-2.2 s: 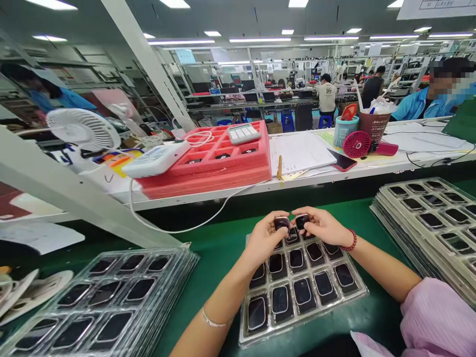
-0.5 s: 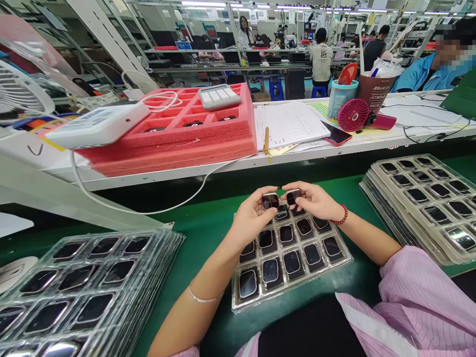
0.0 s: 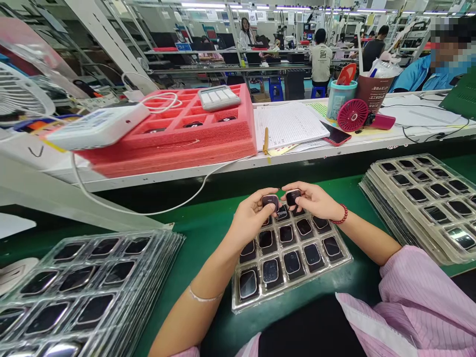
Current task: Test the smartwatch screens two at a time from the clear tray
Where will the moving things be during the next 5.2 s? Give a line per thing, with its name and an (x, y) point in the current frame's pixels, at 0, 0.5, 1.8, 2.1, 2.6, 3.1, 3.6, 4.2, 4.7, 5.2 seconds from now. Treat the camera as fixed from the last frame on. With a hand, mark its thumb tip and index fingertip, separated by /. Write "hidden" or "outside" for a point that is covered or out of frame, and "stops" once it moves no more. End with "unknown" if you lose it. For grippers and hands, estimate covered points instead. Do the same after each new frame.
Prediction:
square smartwatch with black screen: (293, 197) (293, 196) (294, 198) (294, 199) (300, 197) (297, 198) (303, 196) (298, 195) (295, 199) (299, 201)
left hand: (279, 205)/(278, 191) (273, 215)/(277, 185) (280, 206)/(278, 193) (281, 203)/(279, 196) (280, 203)/(281, 196) (282, 210)/(280, 196) (275, 201)/(282, 198) (279, 208)/(278, 187) (279, 203)/(280, 199) (280, 205)/(279, 205)
right hand: (294, 204)/(282, 190) (298, 207)/(282, 190) (294, 205)/(282, 192) (292, 202)/(282, 193) (290, 204)/(289, 199) (292, 208)/(286, 197) (292, 202)/(293, 201) (293, 206)/(288, 192) (294, 202)/(283, 193) (293, 206)/(288, 202)

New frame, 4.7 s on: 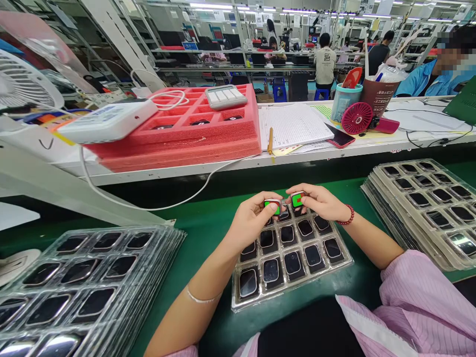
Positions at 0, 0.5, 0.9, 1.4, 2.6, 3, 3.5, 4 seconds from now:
square smartwatch with black screen: (273, 207) (272, 209) (273, 205) (275, 202) (273, 202) (270, 196) (259, 185) (277, 197)
square smartwatch with black screen: (298, 199) (302, 202) (301, 200) (300, 196) (297, 197) (301, 188) (301, 182) (295, 192)
left hand: (282, 203)/(283, 199) (283, 205)/(282, 205) (284, 208)/(282, 199) (281, 211)/(282, 193) (281, 210)/(280, 194) (277, 207)/(277, 184) (259, 186)/(270, 184) (277, 198)/(278, 183)
right hand: (297, 202)/(286, 194) (296, 207)/(291, 202) (299, 209)/(290, 200) (301, 207)/(290, 195) (302, 206)/(286, 191) (299, 202)/(291, 178) (304, 181)/(289, 184) (297, 197)/(285, 181)

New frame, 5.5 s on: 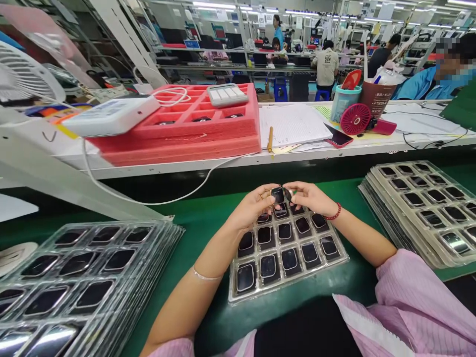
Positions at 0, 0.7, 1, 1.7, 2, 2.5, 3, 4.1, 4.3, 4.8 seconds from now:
square smartwatch with black screen: (277, 195) (296, 202) (298, 207) (298, 207) hidden hidden hidden hidden hidden hidden
square smartwatch with black screen: (288, 195) (312, 201) stops
square smartwatch with black screen: (245, 241) (245, 241) (245, 241) (259, 228) (265, 222) (264, 222) (267, 217) (267, 222) stops
square smartwatch with black screen: (264, 235) (264, 235) (264, 235) (278, 220) (285, 213) stops
left hand: (279, 197)/(279, 187) (297, 197)/(297, 198) (283, 206)/(285, 199) (257, 224)/(257, 217) (262, 222)/(265, 204) (262, 220)/(266, 212) (272, 220)/(272, 209) (273, 220)/(271, 214) stops
right hand: (290, 201)/(282, 188) (308, 191)/(307, 192) (310, 203)/(306, 197) (270, 240)/(271, 235) (284, 213)/(279, 206) (286, 220)/(276, 209) (286, 218)/(277, 208) (284, 220)/(277, 212) stops

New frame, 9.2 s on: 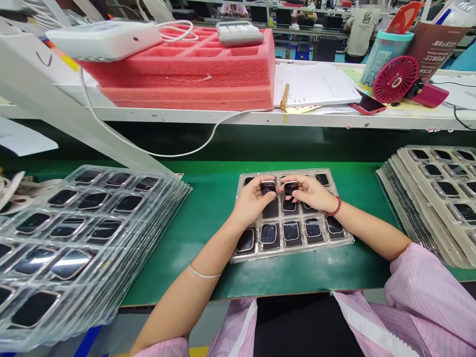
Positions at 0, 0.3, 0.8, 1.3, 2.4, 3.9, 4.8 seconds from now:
left hand: (278, 193)/(275, 180) (277, 195)/(274, 178) (276, 192)/(274, 179) (270, 200)/(274, 178) (278, 195)/(277, 182) stops
right hand: (292, 196)/(279, 184) (292, 197)/(280, 183) (293, 198)/(281, 184) (296, 197)/(283, 180) (291, 195)/(282, 183) (288, 196)/(285, 182) (291, 186)/(284, 182)

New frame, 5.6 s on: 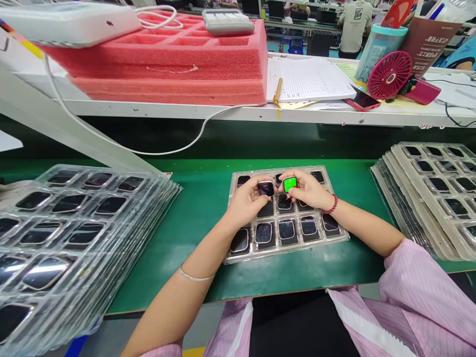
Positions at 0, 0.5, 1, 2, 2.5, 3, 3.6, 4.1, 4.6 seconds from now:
square smartwatch with black screen: (266, 189) (263, 186) (263, 185) (262, 182) (256, 173) (268, 187) stops
square smartwatch with black screen: (290, 184) (287, 184) (286, 185) (289, 178) (294, 169) (291, 183) stops
left hand: (272, 198)/(273, 181) (273, 194)/(270, 179) (272, 194)/(269, 178) (273, 191)/(265, 171) (255, 171)/(264, 175) (273, 195)/(274, 180) stops
right hand: (290, 194)/(280, 181) (290, 195)/(276, 181) (290, 197)/(276, 181) (285, 188)/(282, 168) (295, 164)/(283, 173) (286, 193)/(281, 180) stops

